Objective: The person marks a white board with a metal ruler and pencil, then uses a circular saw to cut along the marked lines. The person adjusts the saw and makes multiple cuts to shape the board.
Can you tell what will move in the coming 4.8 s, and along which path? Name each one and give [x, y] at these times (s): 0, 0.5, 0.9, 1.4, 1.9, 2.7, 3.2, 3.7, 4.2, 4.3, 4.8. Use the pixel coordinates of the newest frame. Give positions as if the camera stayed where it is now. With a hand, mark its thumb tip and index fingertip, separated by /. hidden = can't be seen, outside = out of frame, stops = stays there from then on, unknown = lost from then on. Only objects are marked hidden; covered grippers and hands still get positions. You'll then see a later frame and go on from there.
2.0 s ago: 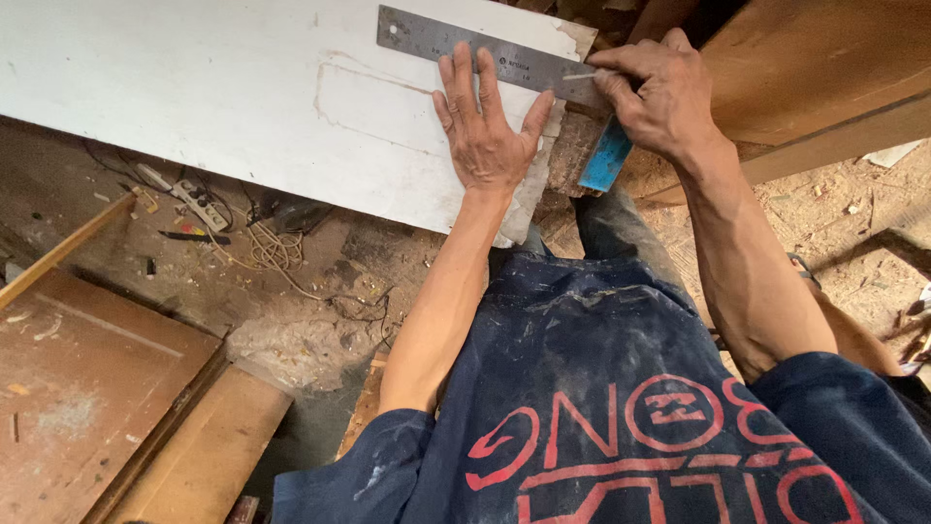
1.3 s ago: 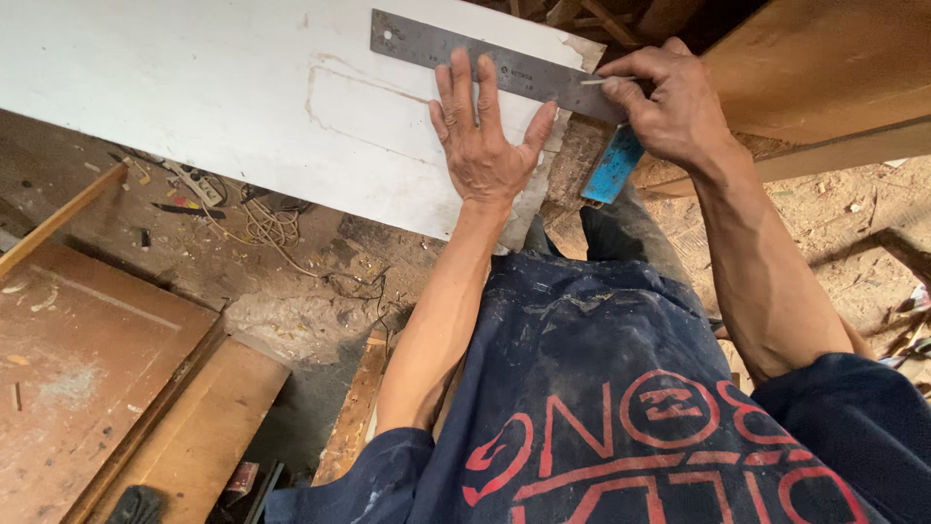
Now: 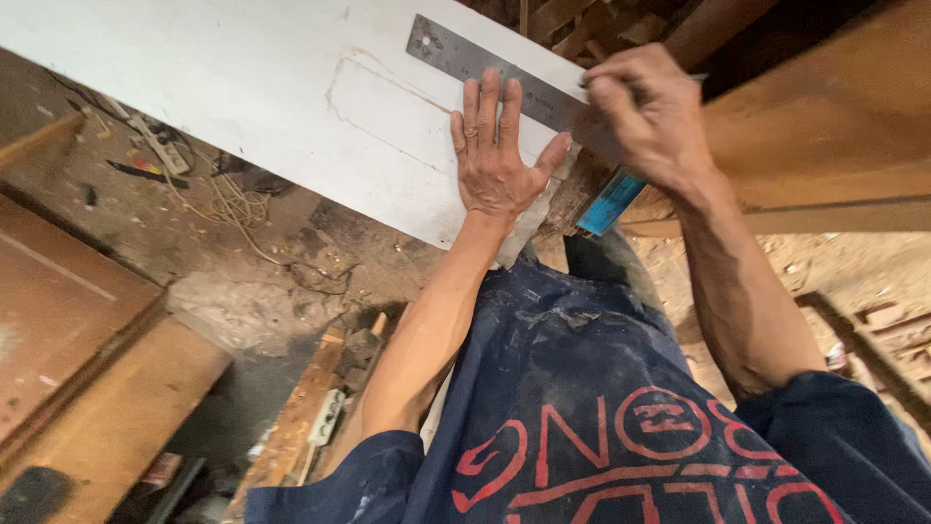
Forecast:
metal try square with blue handle: [534, 98] [513, 81] [539, 101] [514, 94] [510, 93] [441, 116] [339, 251] [515, 180] [522, 162] [521, 160] [435, 250]
thin pencil: [599, 83] [544, 61] [627, 114] hidden hidden hidden hidden [632, 53] [621, 65] [622, 63] hidden
left hand: [566, 139]/[513, 84] [566, 137]/[510, 79] [564, 136]/[512, 80] [563, 140]/[511, 81] [561, 140]/[508, 80] [487, 153]/[418, 109] [347, 271]/[358, 270] [492, 212]/[484, 199] [496, 192]/[487, 182] [495, 191]/[486, 181] [467, 295]/[414, 275]
right hand: [591, 80]/[590, 86] [524, 66]/[524, 53] [623, 124]/[621, 112] [547, 89]/[551, 80] [522, 64]/[522, 52] [522, 142]/[539, 129] [405, 324]/[415, 312] [596, 93]/[607, 99] [584, 78]/[596, 89] [584, 72]/[608, 93] [426, 172]/[418, 166]

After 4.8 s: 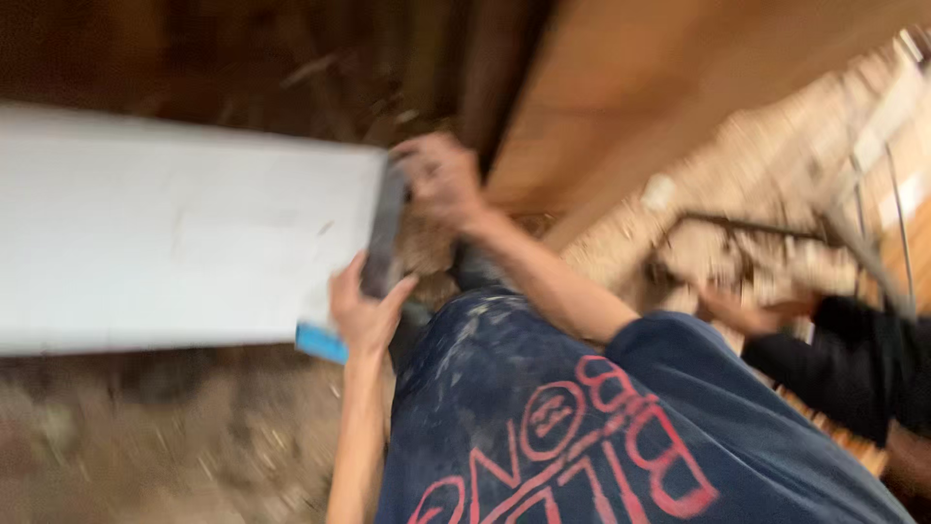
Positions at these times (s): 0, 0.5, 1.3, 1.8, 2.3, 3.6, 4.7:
metal try square with blue handle: [383, 245] [344, 217] [188, 182] [177, 73] [185, 65] stops
red and silver circular saw: hidden hidden [148, 164] [148, 164] [171, 150] [146, 241] [393, 259]
left hand: [410, 282]/[364, 255] [285, 270]/[289, 271] [98, 297]/[129, 298] [74, 247]/[90, 245] [77, 261]/[87, 262] [90, 207]/[122, 213] [362, 254]/[368, 245]
right hand: [405, 161]/[398, 156] [364, 182]/[380, 179] [157, 204]/[157, 202] [137, 88]/[153, 98] [124, 133]/[141, 151] [43, 266]/[66, 231] [464, 255]/[467, 253]

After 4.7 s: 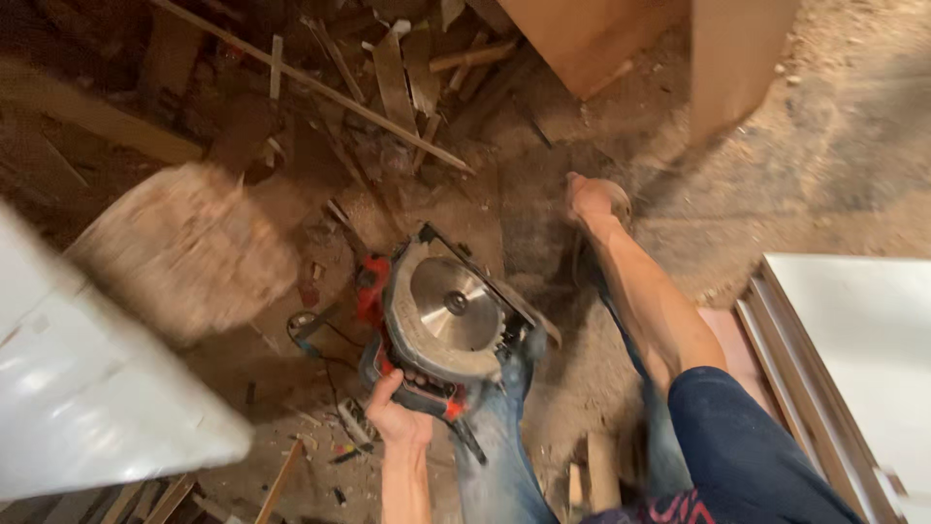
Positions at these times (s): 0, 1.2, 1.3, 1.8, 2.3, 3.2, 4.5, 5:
red and silver circular saw: [441, 332] [366, 448] [339, 494] outside outside outside outside outside
wooden saw edge guide with metal rod: [541, 134] [502, 249] [521, 307] hidden outside outside outside outside
left hand: [396, 374]/[396, 356] [338, 476]/[340, 476] outside outside outside outside outside outside
right hand: [563, 194]/[568, 184] [544, 323]/[553, 338] [568, 389]/[578, 401] outside [44, 336]/[102, 362] [26, 323]/outside outside outside

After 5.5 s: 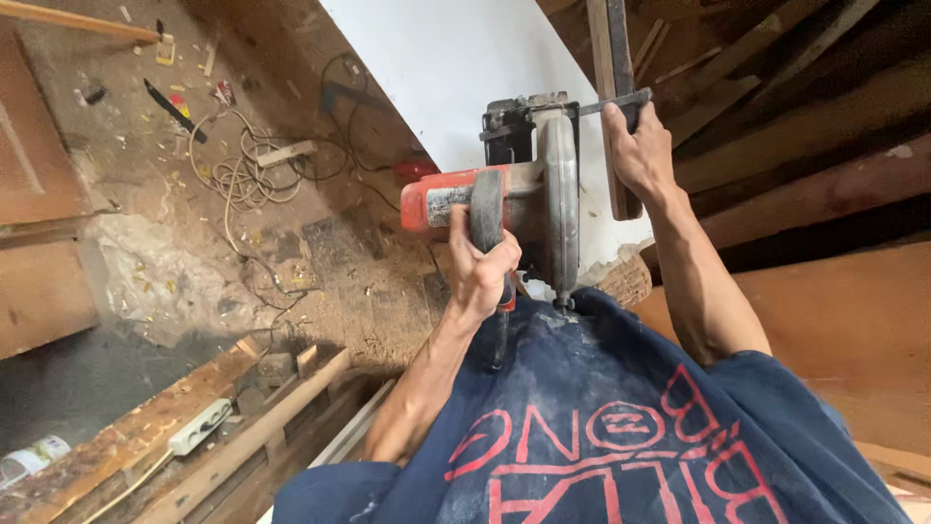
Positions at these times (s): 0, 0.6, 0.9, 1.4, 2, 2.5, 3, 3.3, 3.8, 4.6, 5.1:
red and silver circular saw: [516, 201] [504, 186] [507, 189] [504, 208] [472, 264] [473, 256] [471, 250] [461, 251] [452, 253] [439, 254] [441, 255]
wooden saw edge guide with metal rod: [618, 96] [545, 75] [535, 83] [501, 101] [489, 98] [515, 98] [502, 102] [464, 103] [440, 105] [411, 118] [423, 125]
left hand: [507, 242]/[491, 223] [507, 221]/[488, 191] [512, 243]/[516, 221] [464, 308]/[480, 289] [488, 104]/[488, 118] [465, 95]/[472, 115] [442, 104]/[453, 108] [421, 116]/[431, 118] [411, 123]/[420, 128] [402, 235]/[405, 256] [407, 237]/[397, 256]
right hand: [612, 109]/[622, 107] [514, 228]/[517, 192] [470, 224]/[493, 200] [493, 254]/[493, 224] [477, 342]/[454, 294] [488, 352]/[463, 302] [485, 349]/[456, 291] [480, 347]/[448, 294] [473, 354]/[439, 298] [455, 333]/[435, 293] [456, 335]/[440, 295]

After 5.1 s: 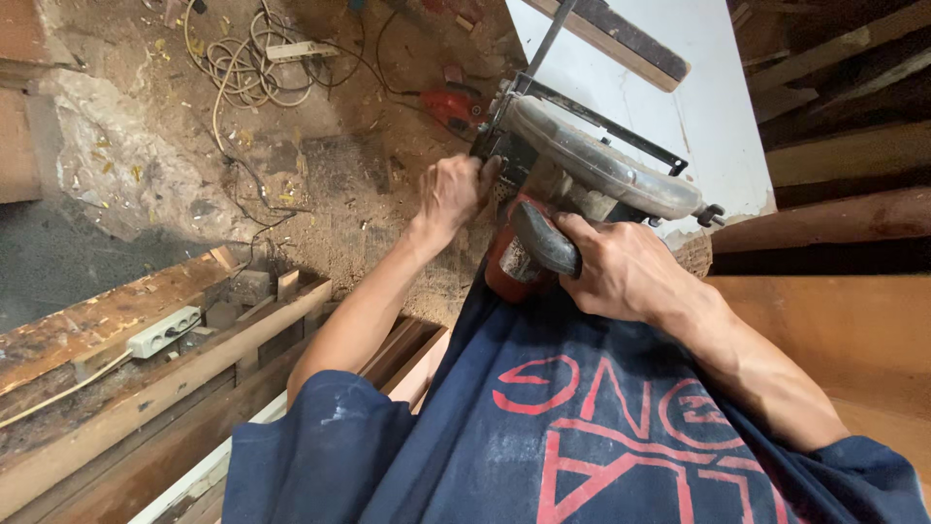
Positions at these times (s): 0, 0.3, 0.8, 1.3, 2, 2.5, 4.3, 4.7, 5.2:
red and silver circular saw: [575, 178] [574, 178] [583, 176] [580, 172] [596, 177] [590, 173] [582, 175] [622, 186] [820, 253]
wooden saw edge guide with metal rod: [585, 17] [578, 9] [616, 13] [605, 4] outside outside hidden [580, 60] [831, 138]
left hand: [496, 158]/[474, 178] [513, 40]/outside [576, 21]/[558, 15] [570, 21]/[552, 18] [546, 5]/outside [515, 145]/[485, 147] unknown
right hand: [569, 272]/[561, 223] [570, 277]/[556, 228] [578, 294]/[556, 224] [573, 291]/[550, 222] [581, 279]/[571, 218] [577, 266]/[568, 210] [575, 276]/[561, 219] [585, 280]/[584, 223] [750, 320]/[781, 262]

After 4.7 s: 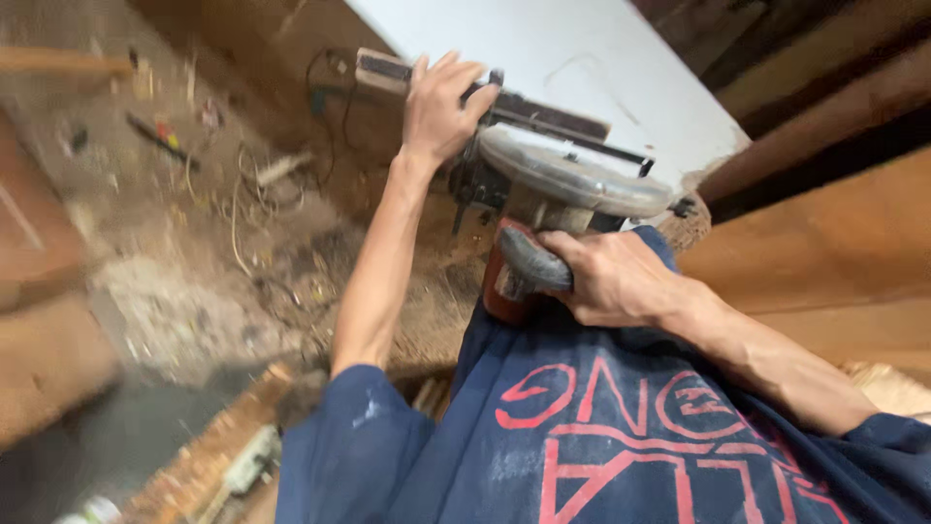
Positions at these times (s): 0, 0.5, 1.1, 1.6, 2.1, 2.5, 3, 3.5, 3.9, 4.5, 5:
red and silver circular saw: [557, 196] [784, 179] [792, 203] [787, 208] [790, 207] [791, 209] [786, 212] [785, 210] [782, 213] stops
wooden saw edge guide with metal rod: [487, 99] [753, 65] [739, 114] [734, 115] [736, 113] [731, 115] [728, 115] [732, 116] stops
left hand: [491, 87]/[479, 66] [613, 161]/[601, 145] [649, 194]/[640, 184] [645, 199]/[632, 188] [647, 196]/[628, 195] [641, 199]/[624, 196] [638, 198]/[623, 198] [642, 209]/[628, 196] [639, 199]/[630, 192] [640, 198]/[627, 193] [651, 188]/[637, 178]
right hand: [560, 292]/[538, 242] [741, 269]/[746, 204] [776, 268]/[766, 221] [773, 281]/[761, 227] [778, 288]/[769, 226] [776, 285]/[769, 228] [770, 285]/[763, 232] [768, 279]/[759, 228] [763, 280]/[756, 229] stops

